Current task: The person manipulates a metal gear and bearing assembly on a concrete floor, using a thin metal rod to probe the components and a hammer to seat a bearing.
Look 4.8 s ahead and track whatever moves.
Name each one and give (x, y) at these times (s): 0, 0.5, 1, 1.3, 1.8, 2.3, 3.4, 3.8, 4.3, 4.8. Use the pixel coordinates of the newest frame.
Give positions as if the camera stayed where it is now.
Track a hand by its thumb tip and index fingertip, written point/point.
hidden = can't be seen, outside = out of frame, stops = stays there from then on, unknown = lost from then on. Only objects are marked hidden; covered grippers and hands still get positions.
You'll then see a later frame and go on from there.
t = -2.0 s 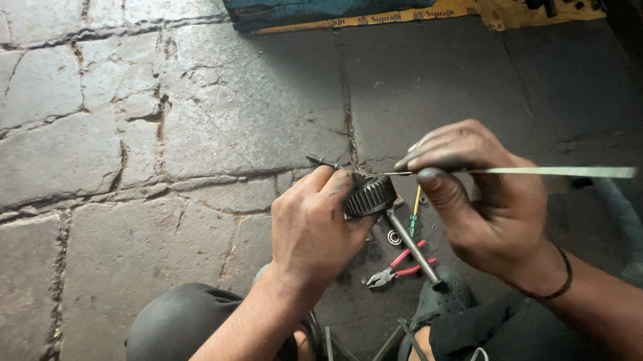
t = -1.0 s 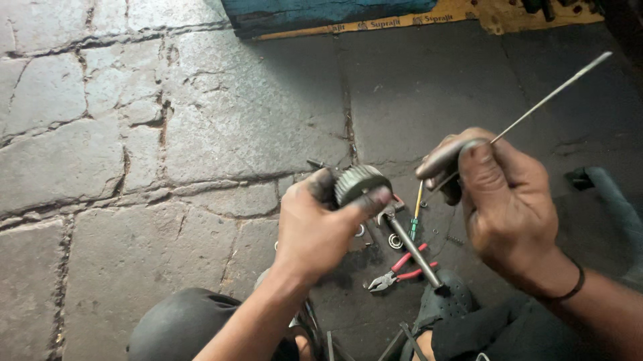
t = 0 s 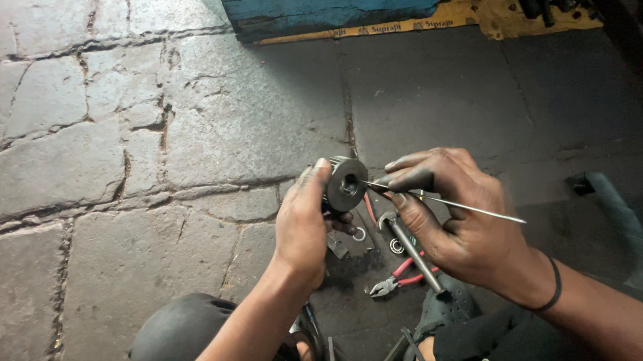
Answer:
toothed metal gear: (347, 185) (346, 184) (347, 183) (352, 188) (349, 187) (362, 182) (296, 159) (284, 165) (300, 164) (316, 166)
thin flat metal rod: (443, 202) (451, 192) (437, 197) (431, 199) (429, 187) (439, 178) (399, 189) (412, 162) (426, 133) (410, 137)
left hand: (318, 166)/(345, 174) (331, 166)/(345, 184) (337, 170)/(343, 186) (343, 173)/(344, 189) (334, 172)/(340, 177) (350, 167)/(359, 169) (263, 123)/(315, 133) (278, 110)/(331, 115) (269, 137)/(317, 142) (283, 141)/(330, 148)
right hand: (392, 201)/(397, 190) (400, 198)/(398, 192) (390, 204)/(390, 190) (386, 202)/(386, 190) (390, 192)/(382, 183) (387, 181)/(388, 184) (367, 197)/(366, 175) (351, 228)/(336, 206) (395, 169)/(391, 150) (391, 155)/(394, 137)

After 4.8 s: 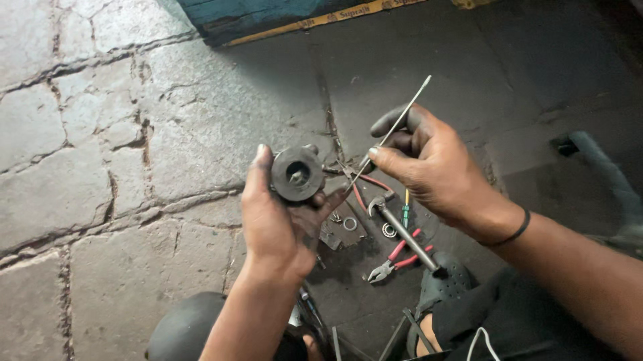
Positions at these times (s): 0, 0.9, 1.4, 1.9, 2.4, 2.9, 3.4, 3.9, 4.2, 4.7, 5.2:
thin flat metal rod: (389, 133) (395, 135) (394, 130) (402, 122) (387, 133) (393, 114) (375, 195) (378, 203) (380, 192) (393, 192) (413, 193)
left hand: (260, 153)/(310, 154) (268, 152)/(312, 157) (275, 151)/(314, 159) (274, 152)/(317, 161) (269, 149)/(309, 155) (271, 147)/(312, 157) (269, 141)/(305, 153) (264, 141)/(302, 153) (258, 144)/(294, 154) (254, 143)/(297, 154) (273, 149)/(306, 158)
right hand: (372, 154)/(374, 135) (383, 143)/(388, 130) (387, 145)/(391, 123) (386, 141)/(399, 125) (370, 151)/(382, 138) (380, 140)/(383, 142) (360, 197)/(372, 188) (368, 209)/(380, 201) (371, 189)/(352, 189) (370, 194)/(382, 182) (390, 195)/(383, 185)

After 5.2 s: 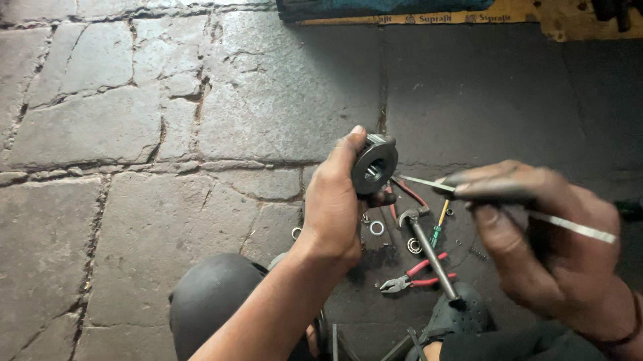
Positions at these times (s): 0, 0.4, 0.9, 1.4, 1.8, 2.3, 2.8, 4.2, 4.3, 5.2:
toothed metal gear: (375, 165) (381, 166) (376, 168) (372, 169) (373, 167) (369, 164) (370, 164) (386, 176) stops
thin flat metal rod: (507, 208) (473, 217) (488, 215) (488, 216) (499, 172) (478, 167) (468, 168) (472, 167) (466, 162) (463, 148)
left hand: (353, 131)/(382, 148) (363, 136)/(390, 149) (355, 137)/(388, 149) (349, 135)/(390, 143) (338, 134)/(391, 153) (330, 130)/(395, 152) (334, 131)/(397, 155) (355, 137)/(404, 175) (357, 139)/(406, 177) (357, 147)/(406, 174)
right hand: (481, 203)/(472, 192) (455, 213)/(450, 199) (466, 214)/(453, 206) (466, 213)/(457, 205) (503, 179)/(493, 171) (472, 175)/(466, 176) (464, 168)/(458, 168) (469, 165)/(461, 161) (464, 167)/(456, 164) (459, 160)/(456, 159)

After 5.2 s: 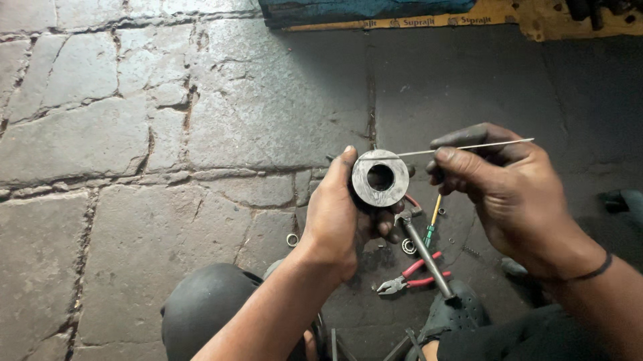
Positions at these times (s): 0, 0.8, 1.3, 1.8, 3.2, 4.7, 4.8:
thin flat metal rod: (447, 150) (443, 155) (447, 150) (439, 154) (437, 174) (437, 153) (434, 173)
right hand: (444, 162)/(441, 161) (444, 165)/(438, 165) (448, 164)/(442, 163) (438, 165)/(434, 162) (437, 173)/(433, 175) (438, 164)/(434, 165) (435, 168)/(430, 169)

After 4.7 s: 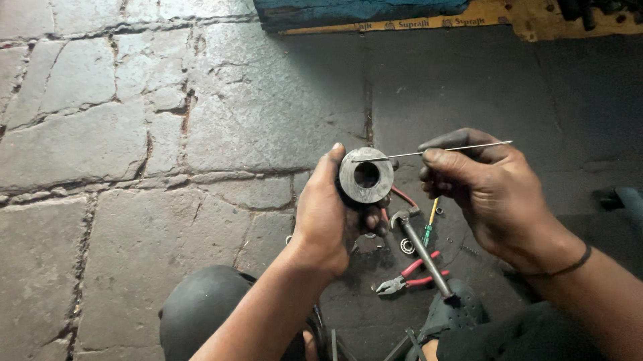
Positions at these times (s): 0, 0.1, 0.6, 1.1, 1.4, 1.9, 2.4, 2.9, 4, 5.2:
toothed metal gear: (366, 176) (367, 178) (369, 179) (358, 173) (346, 161) (375, 183) (370, 181) (371, 190) (393, 189) (381, 197)
thin flat metal rod: (432, 151) (428, 172) (423, 170) (447, 159) (464, 141) (510, 126) (536, 145) (451, 131) (414, 177) (423, 174)
left hand: (336, 148)/(381, 174) (337, 151)/(381, 176) (338, 152)/(382, 177) (328, 145)/(379, 164) (371, 154)/(369, 154) (379, 192)/(374, 135) (386, 186)/(360, 148) (360, 194)/(361, 172) (375, 187)/(373, 158) (360, 193)/(368, 174)
right hand: (433, 163)/(428, 164) (429, 167)/(425, 167) (428, 163)/(427, 166) (445, 160)/(446, 165) (470, 141)/(467, 147) (510, 134)/(490, 135) (498, 150)/(491, 140) (443, 146)/(418, 144) (400, 213)/(386, 177) (391, 233)/(393, 158)

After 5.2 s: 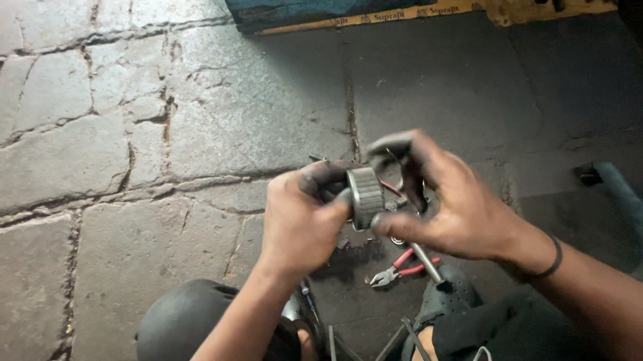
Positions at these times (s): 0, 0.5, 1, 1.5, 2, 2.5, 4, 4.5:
thin flat metal rod: (405, 172) (412, 172) (400, 179) (398, 170) (400, 170) (402, 170) (403, 153) hidden
left hand: (344, 195)/(352, 175) (354, 194)/(332, 139) (346, 199)/(351, 186) (357, 186)/(348, 152) (358, 192)/(365, 181) (361, 192)/(359, 161) (351, 198)/(347, 170) (351, 198)/(360, 187)
right hand: (376, 234)/(374, 157) (380, 228)/(373, 168) (369, 224)/(372, 165) (383, 189)/(370, 180) (376, 241)/(376, 171) (386, 189)/(372, 187) (382, 199)/(378, 172) (374, 236)/(380, 169)

